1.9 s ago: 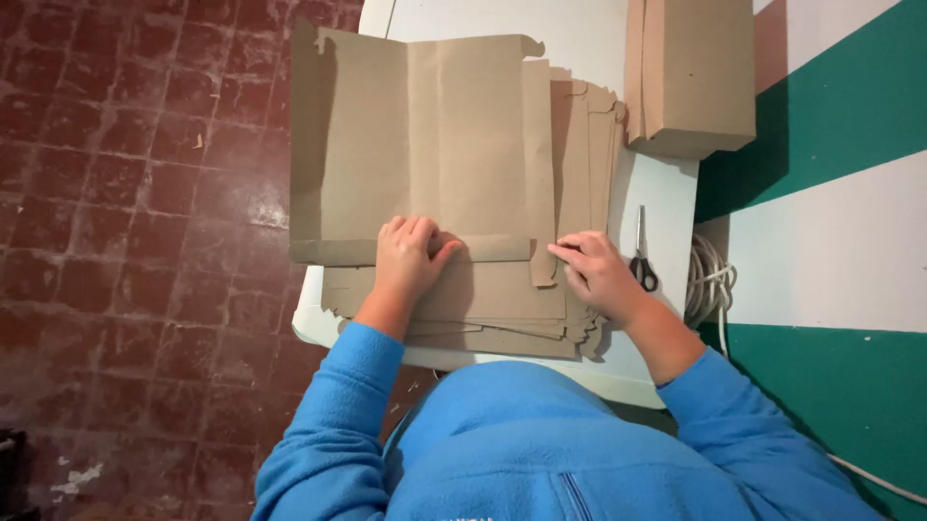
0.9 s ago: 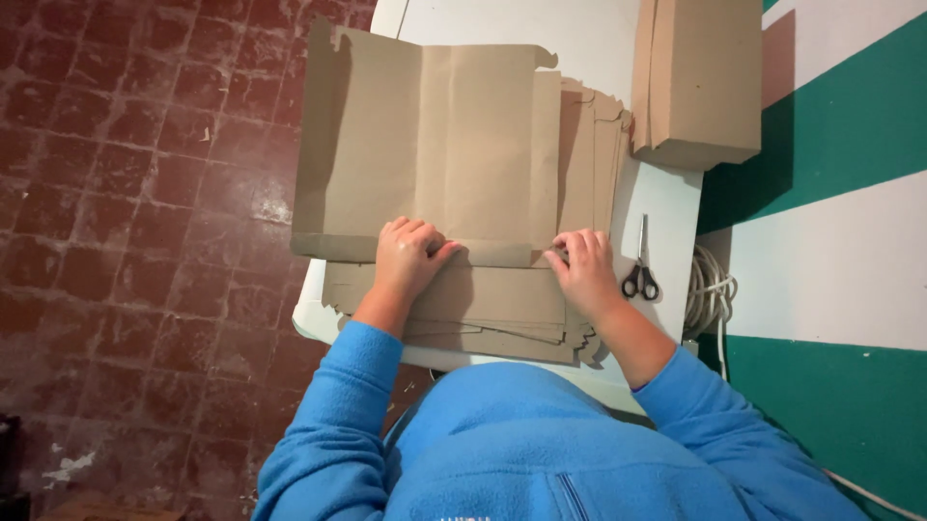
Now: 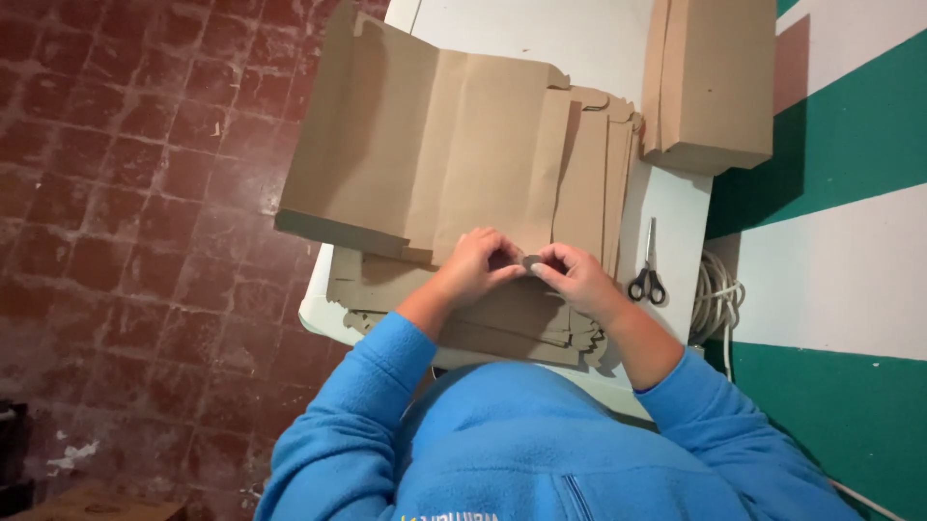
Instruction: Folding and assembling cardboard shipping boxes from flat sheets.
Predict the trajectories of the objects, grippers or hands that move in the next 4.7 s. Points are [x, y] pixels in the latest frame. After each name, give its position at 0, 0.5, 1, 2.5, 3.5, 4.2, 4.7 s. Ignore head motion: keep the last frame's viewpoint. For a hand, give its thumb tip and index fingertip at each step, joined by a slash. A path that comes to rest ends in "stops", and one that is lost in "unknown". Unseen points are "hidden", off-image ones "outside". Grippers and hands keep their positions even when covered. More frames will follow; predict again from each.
brown cardboard box blank: [432, 152] [430, 152] [413, 144] [469, 169] [477, 135] [477, 126] [465, 127]
black-handled scissors: [647, 269] [647, 269] [647, 269] [647, 269] [647, 269] [642, 264] [686, 273]
left hand: [518, 271]/[513, 263] [517, 273]/[515, 268] [299, 203]/[298, 207] [326, 200]/[326, 176] [489, 231]/[500, 236] [492, 242]/[503, 249] [490, 245]/[501, 247]
right hand: [536, 269]/[536, 266] [535, 270]/[533, 268] [534, 260]/[544, 260] [593, 185]/[593, 194] [568, 242]/[563, 243] [637, 283]/[659, 277] [682, 296]/[707, 289]

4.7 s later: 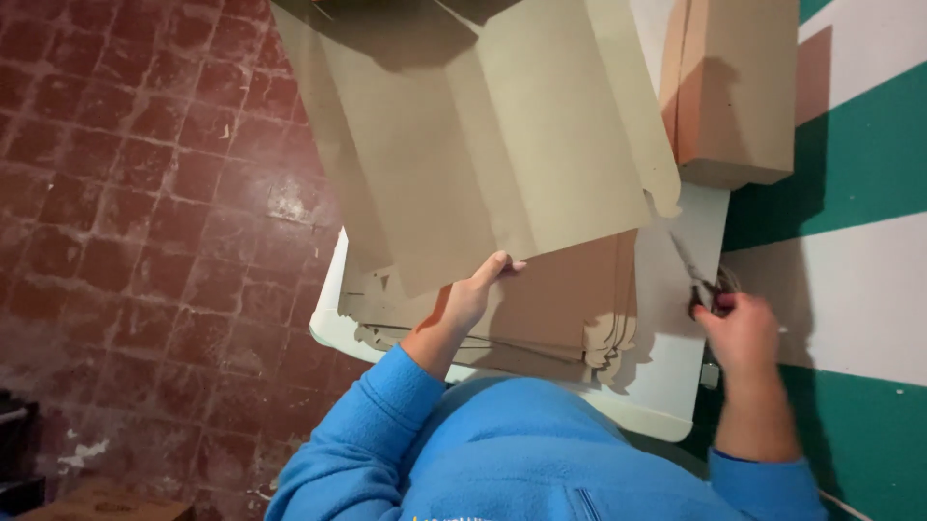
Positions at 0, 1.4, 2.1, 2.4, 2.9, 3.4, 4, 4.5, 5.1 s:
brown cardboard box blank: [475, 137] [467, 130] [472, 124] [468, 124] [482, 123] stops
black-handled scissors: [698, 282] [548, 283] [547, 284] [548, 284] [545, 284] [538, 317] [522, 283] stops
left hand: [499, 254]/[511, 257] [490, 245]/[505, 250] [491, 244]/[504, 253] [491, 245]/[505, 250] [460, 244]/[468, 248] [467, 236]/[478, 247] [475, 238]/[485, 238] [474, 237]/[482, 232] [475, 235]/[481, 228]
right hand: [694, 305]/[720, 298] [544, 307]/[548, 316] [544, 311]/[551, 317] [545, 311]/[552, 315] [548, 310]/[546, 315] [531, 334]/[533, 326] [516, 309]/[522, 314] stops

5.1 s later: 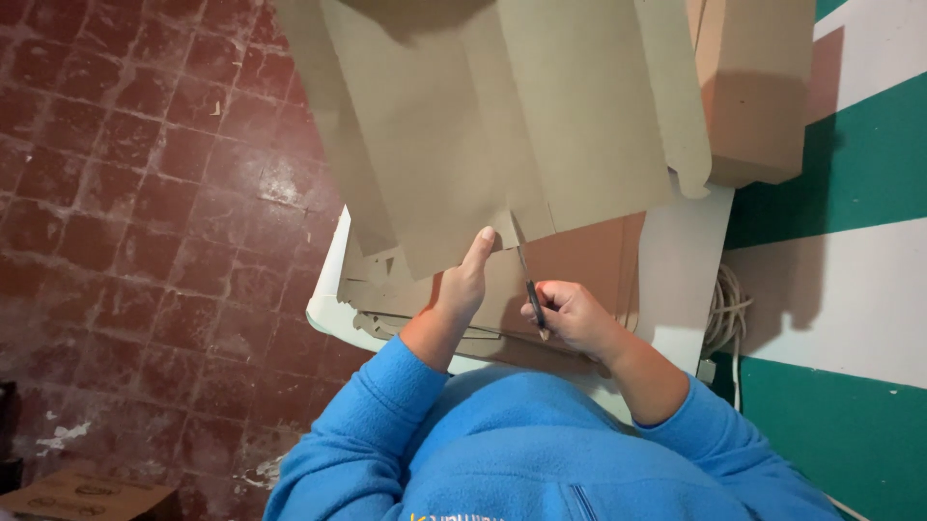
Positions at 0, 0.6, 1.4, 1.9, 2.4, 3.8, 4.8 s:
brown cardboard box blank: [501, 113] [483, 137] [507, 154] [502, 176] [505, 174] [492, 167] [462, 166]
black-handled scissors: [529, 281] [638, 259] [664, 268] stops
left hand: [486, 230]/[491, 223] [478, 235]/[488, 248] [497, 266]/[502, 257] [446, 283]/[429, 273] [445, 267]/[416, 253] [466, 245]/[446, 255] [483, 278]/[484, 251]
right hand: [526, 308]/[532, 317] [621, 289]/[650, 287] [515, 265]/[497, 235] [489, 281]/[485, 272] [478, 264]/[499, 231] [509, 252]/[531, 206] [547, 272]/[542, 260]

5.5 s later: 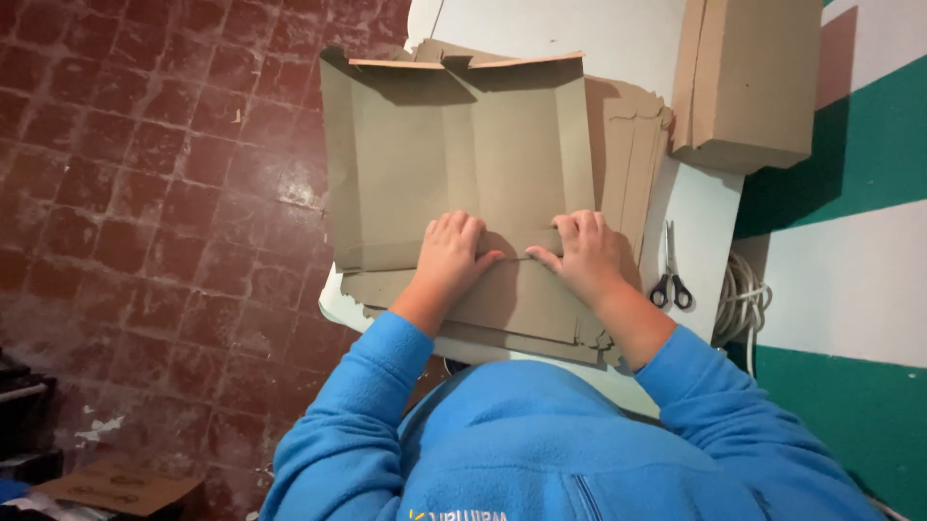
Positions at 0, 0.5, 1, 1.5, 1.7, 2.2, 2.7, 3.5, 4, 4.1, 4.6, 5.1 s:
brown cardboard box blank: [462, 162] [461, 164] [458, 162] [455, 159] [454, 160] [455, 161] [456, 164] [457, 148] [474, 132] [482, 133] [490, 146] [493, 130]
left hand: [499, 256]/[481, 229] [476, 244]/[468, 234] [499, 261]/[492, 242] [490, 251]/[483, 249] [490, 252]/[483, 250] [483, 250]/[478, 250] [523, 235]/[527, 243] [497, 236]/[498, 224] [420, 240]/[428, 231] [446, 256]/[454, 242] [493, 276]/[504, 262] [522, 242]/[518, 242]
right hand: [530, 252]/[559, 223] [568, 245]/[586, 232] [610, 264]/[586, 244] [568, 254]/[584, 246] [574, 247]/[591, 238] [586, 260]/[587, 249] [561, 239]/[568, 236] [585, 226]/[589, 215] [605, 169]/[605, 124] [560, 215]/[532, 186] [556, 300]/[550, 291] [553, 257]/[563, 255]

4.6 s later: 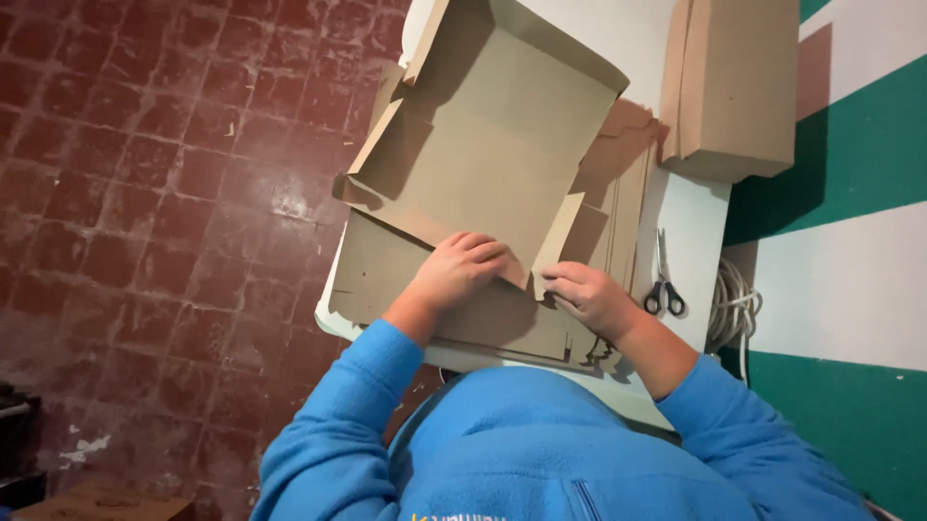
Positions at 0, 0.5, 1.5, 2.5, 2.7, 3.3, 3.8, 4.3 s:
brown cardboard box blank: [485, 145] [488, 129] [489, 148] [489, 149] [492, 148] [487, 127] [472, 164] [491, 157]
left hand: [489, 275]/[500, 261] [518, 241]/[513, 241] [513, 216]/[511, 217] [533, 226]/[526, 229] [532, 233]/[525, 236] [529, 225]/[530, 222] [387, 199]/[333, 147] [488, 239]/[487, 234]
right hand: [552, 298]/[546, 288] [548, 255]/[559, 253] [563, 213]/[577, 206] [578, 221]/[581, 209] [574, 227]/[579, 221] [549, 243]/[545, 214] [634, 197]/[628, 189] [553, 265]/[559, 244]

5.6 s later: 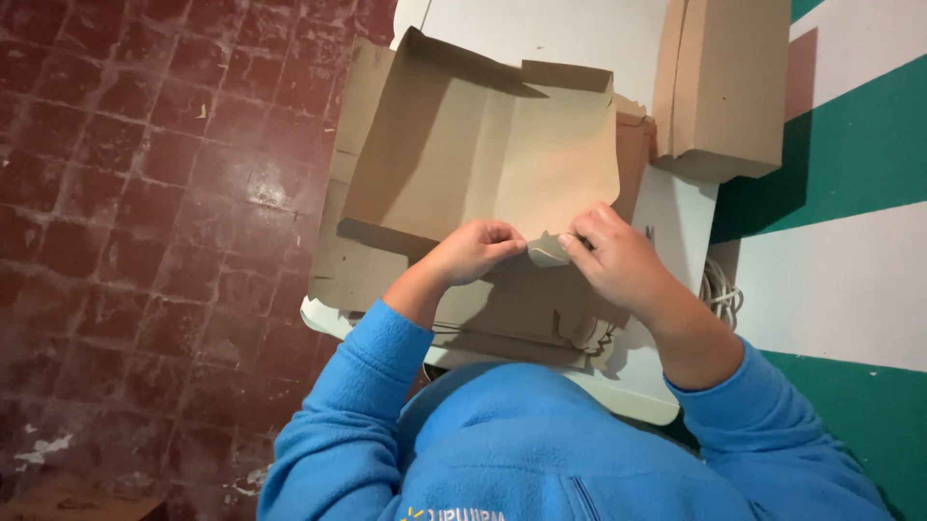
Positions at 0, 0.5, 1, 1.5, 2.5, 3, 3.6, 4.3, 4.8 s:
brown cardboard box blank: [488, 152] [479, 153] [484, 125] [487, 120] [479, 149] [475, 144] stops
left hand: [523, 245]/[525, 255] [528, 249]/[527, 255] [440, 207]/[448, 197] [415, 228]/[425, 222] [513, 230]/[509, 240] [530, 249]/[527, 250] [435, 234]/[416, 251] [503, 231]/[503, 237] [513, 243]/[512, 247]
right hand: [563, 242]/[572, 242] [545, 255]/[555, 249] [592, 229]/[582, 217] [632, 169]/[627, 160] [553, 245]/[561, 247] [543, 261]/[549, 256] [557, 241]/[565, 242] [549, 244]/[560, 247] [544, 251]/[547, 242]

